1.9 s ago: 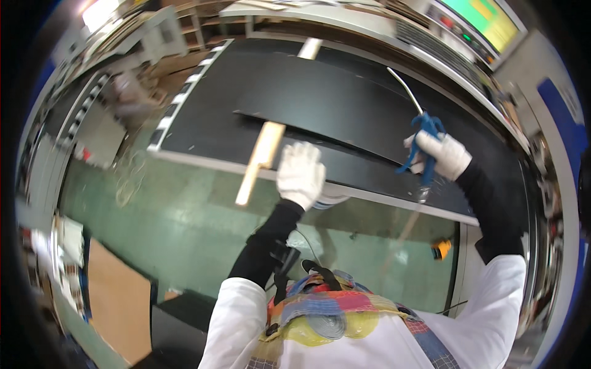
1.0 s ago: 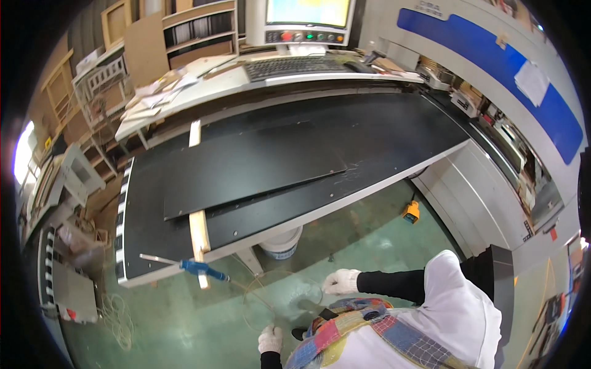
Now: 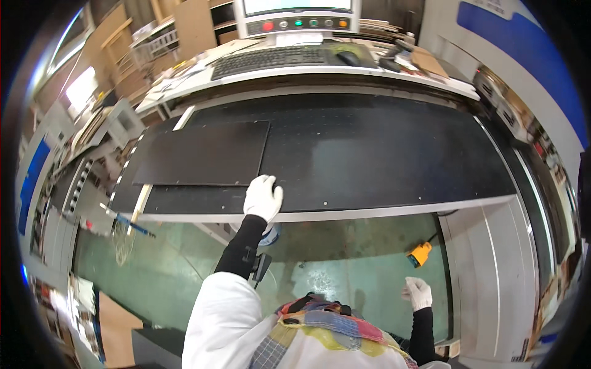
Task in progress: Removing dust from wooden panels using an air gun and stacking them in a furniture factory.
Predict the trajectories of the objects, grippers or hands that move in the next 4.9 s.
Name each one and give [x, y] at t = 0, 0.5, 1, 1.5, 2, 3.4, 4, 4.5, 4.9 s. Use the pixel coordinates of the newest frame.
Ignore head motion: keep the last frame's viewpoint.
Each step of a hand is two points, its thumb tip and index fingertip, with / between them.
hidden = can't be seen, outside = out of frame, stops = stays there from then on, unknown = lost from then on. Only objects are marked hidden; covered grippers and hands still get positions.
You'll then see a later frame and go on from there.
left hand: [278, 188]/[272, 179] [266, 186]/[265, 181] [266, 183]/[265, 178] [264, 184]/[262, 178] [262, 186]/[260, 180] unknown
right hand: [408, 278]/[406, 281] [429, 296]/[413, 286] outside outside [486, 353]/[469, 357] [388, 212]/[390, 191] unknown

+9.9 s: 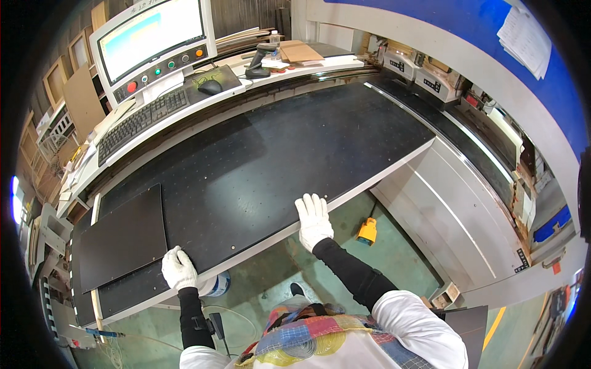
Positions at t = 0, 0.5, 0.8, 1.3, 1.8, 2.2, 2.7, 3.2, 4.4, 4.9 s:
black rectangular wooden panel: hidden hidden hidden hidden [352, 95] [352, 95] [309, 97] [305, 108] [162, 265] [100, 256]

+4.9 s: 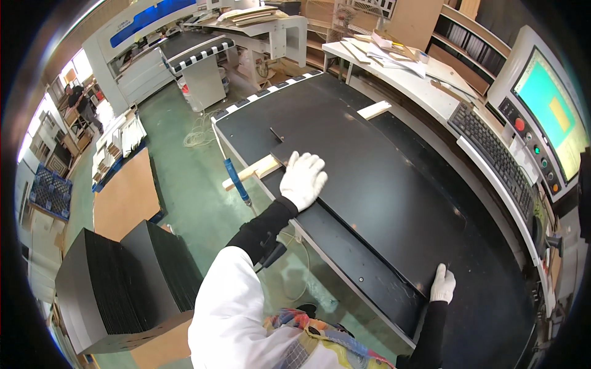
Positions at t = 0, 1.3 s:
left hand: [325, 177]/[323, 164] outside
right hand: [442, 265]/[443, 271] outside

